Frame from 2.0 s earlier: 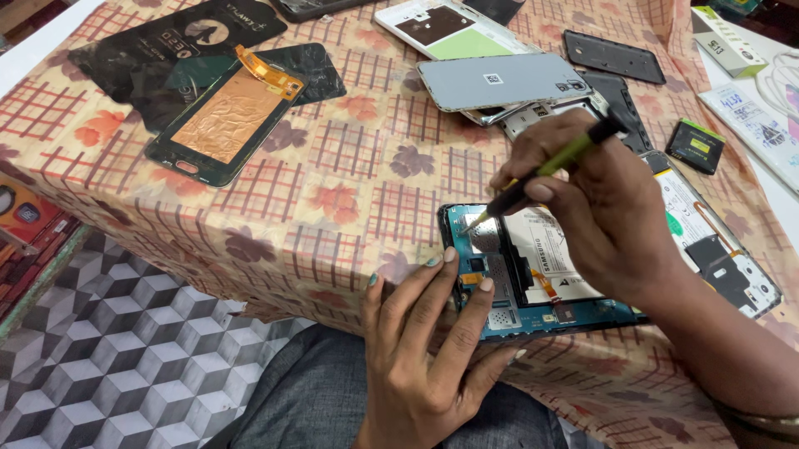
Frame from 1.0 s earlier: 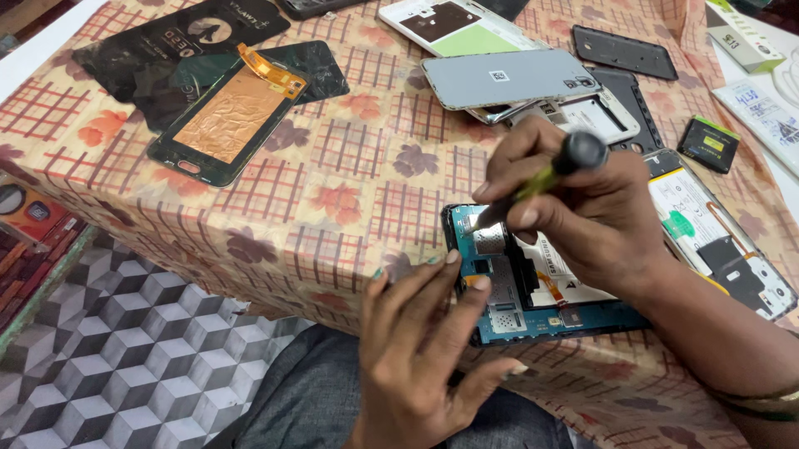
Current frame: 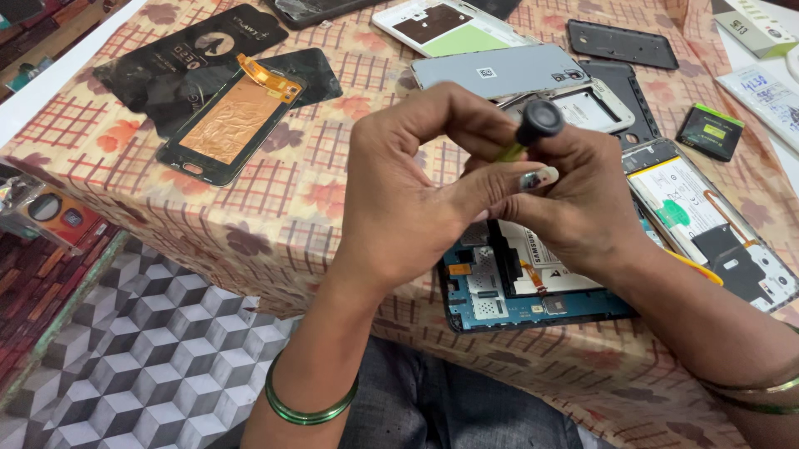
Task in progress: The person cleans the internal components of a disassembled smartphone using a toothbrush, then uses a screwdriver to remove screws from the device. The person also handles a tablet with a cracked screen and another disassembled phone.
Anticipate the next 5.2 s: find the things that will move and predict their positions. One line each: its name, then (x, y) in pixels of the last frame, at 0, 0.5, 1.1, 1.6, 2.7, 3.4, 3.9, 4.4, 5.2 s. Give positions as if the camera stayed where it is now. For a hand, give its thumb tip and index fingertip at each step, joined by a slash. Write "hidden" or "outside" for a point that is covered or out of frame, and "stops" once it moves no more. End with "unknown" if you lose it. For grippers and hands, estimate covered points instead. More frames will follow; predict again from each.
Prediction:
green and black precision screwdriver: (506, 157) (486, 138) (488, 136) (497, 142) (607, 151) (540, 205) (598, 169) (549, 158) (576, 133)
left hand: (533, 181)/(506, 150) (494, 152)/(493, 115) (493, 162)/(509, 124) (515, 180)/(509, 138) (481, 248)/(451, 170) (486, 317)/(432, 197) (488, 323)/(434, 197) (489, 322)/(434, 200) (438, 210)/(432, 201)
right hand: (479, 202)/(481, 177) (482, 189)/(457, 163) (477, 195)/(469, 175) (478, 202)/(467, 174) (525, 150)/(531, 135) (485, 208)/(476, 190) (531, 193)/(528, 173) (490, 204)/(488, 191) (539, 161)/(510, 159)

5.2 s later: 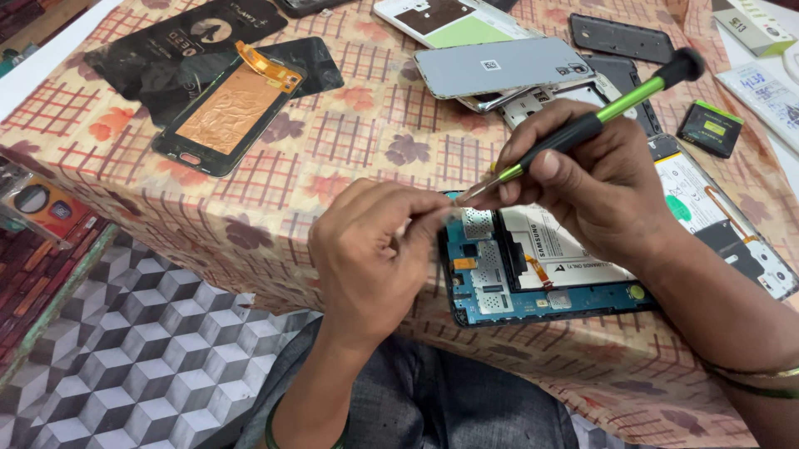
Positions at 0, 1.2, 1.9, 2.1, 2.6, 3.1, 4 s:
green and black precision screwdriver: (584, 128) (531, 143) (524, 146) (519, 144) (486, 155) (487, 160) (494, 144)
left hand: (441, 206)/(435, 197) (494, 300)/(440, 200) (492, 302)/(440, 201) (491, 303)/(445, 198) (495, 301)/(448, 201) (509, 175)/(478, 140) (497, 152)/(498, 118)
right hand: (546, 157)/(515, 155) (495, 182)/(510, 133) (491, 188)/(499, 148) (486, 192)/(477, 165) (457, 206)/(473, 183) (467, 201)/(477, 178) (474, 196)/(473, 166)

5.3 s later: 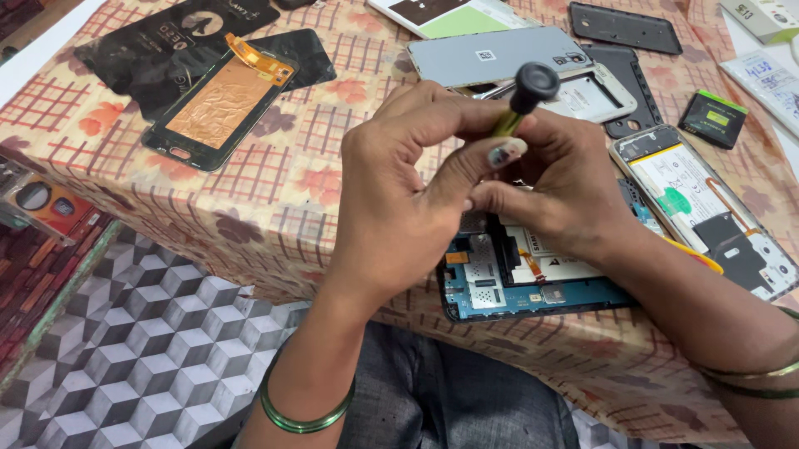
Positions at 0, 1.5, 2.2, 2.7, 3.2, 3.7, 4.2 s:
green and black precision screwdriver: (502, 135) (588, 125) (563, 187) (575, 154) (626, 154) (665, 190) (661, 195)
opened Samsung tablet with blue circuit board: (547, 248) (503, 245) (505, 241) (495, 231) (475, 221) (469, 218) (469, 218)
yellow and pink toothbrush: (613, 220) (613, 220) (565, 237) (597, 195) stops
left hand: (513, 146)/(507, 120) (374, 266)/(387, 246) (538, 318)/(536, 272) (498, 299)/(515, 267) (461, 284)/(482, 253) (544, 385)/(568, 314) (549, 377)/(567, 325)
right hand: (471, 191)/(477, 157) (562, 165)/(553, 147) (532, 237)/(564, 200) (562, 170)/(575, 157) (623, 180)/(610, 189) (656, 229)/(641, 214) (650, 229)/(638, 214)

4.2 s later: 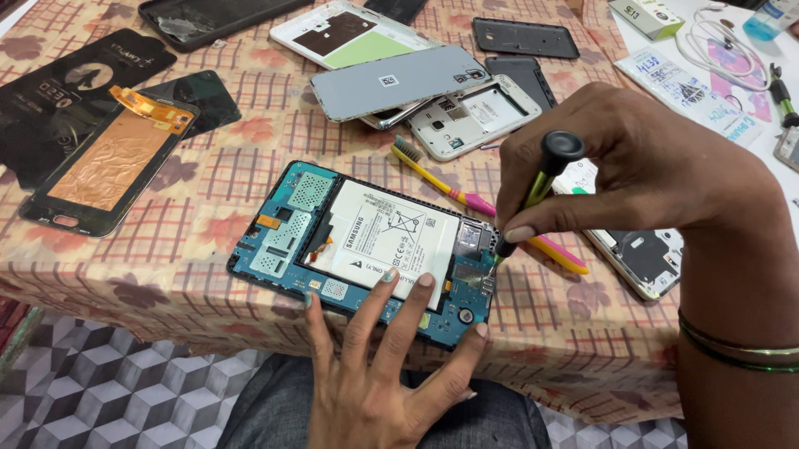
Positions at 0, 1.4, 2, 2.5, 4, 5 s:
green and black precision screwdriver: (531, 206) (537, 212) (531, 208) (535, 219) (524, 214) (512, 197)
left hand: (475, 391)/(482, 337) (471, 388)/(479, 334) (502, 374)/(478, 323) (502, 382)/(490, 303) (501, 377)/(490, 298) (499, 374)/(487, 298)
right hand: (524, 241)/(516, 226) (537, 245)/(522, 231) (531, 253)/(519, 238) (537, 252)/(532, 229) (524, 246)/(503, 231) (515, 213)/(494, 202)

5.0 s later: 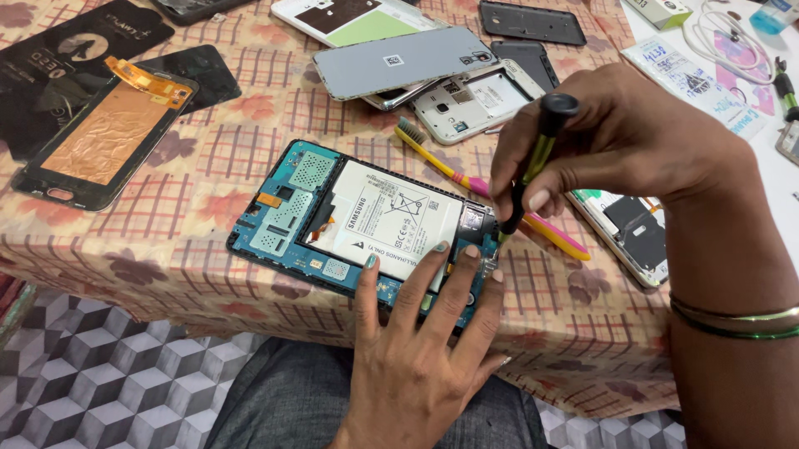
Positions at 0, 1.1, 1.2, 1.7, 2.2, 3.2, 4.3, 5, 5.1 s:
green and black precision screwdriver: (526, 183) (532, 148) (525, 150) (515, 166) (524, 191) (525, 169) (545, 202) stops
left hand: (502, 362)/(493, 287) (495, 357)/(491, 292) (496, 357)/(489, 292) (498, 358)/(491, 294) (488, 358)/(489, 296) (490, 371)/(486, 299) (448, 308)/(461, 265) (453, 315)/(460, 265) (451, 316)/(459, 263)
right hand: (528, 199)/(506, 188) (537, 115)/(521, 143) (531, 119)/(519, 146) (516, 137)/(504, 164) (561, 192)/(534, 193) (526, 192)/(520, 188) (557, 227)/(534, 220) (557, 235)/(524, 225) (560, 235)/(525, 227)

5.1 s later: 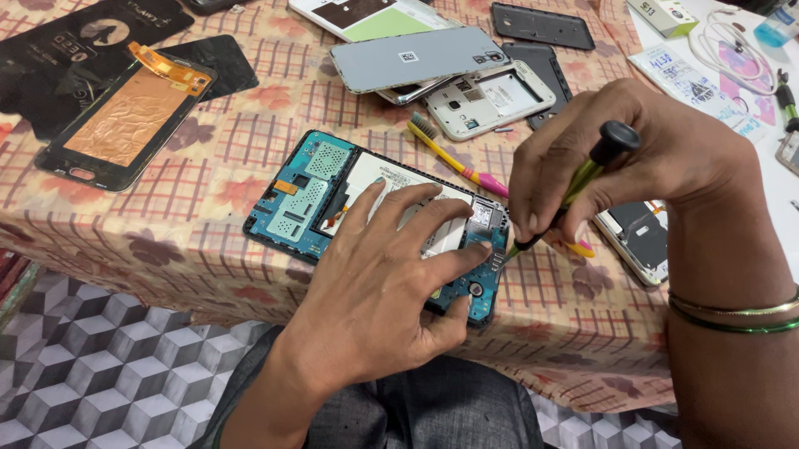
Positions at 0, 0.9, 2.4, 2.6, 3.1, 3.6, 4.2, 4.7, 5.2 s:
green and black precision screwdriver: (562, 203) (548, 212) (546, 225) (546, 235) (538, 219) (538, 217) (537, 217) (530, 221) (523, 223)
right hand: (576, 231)/(541, 223) (557, 234)/(530, 234) (558, 248)/(529, 254) (560, 252)/(528, 258) (540, 235)/(520, 243) (540, 234)/(519, 242) (541, 240)/(519, 245) (538, 245)/(512, 250) (524, 257)/(501, 261)

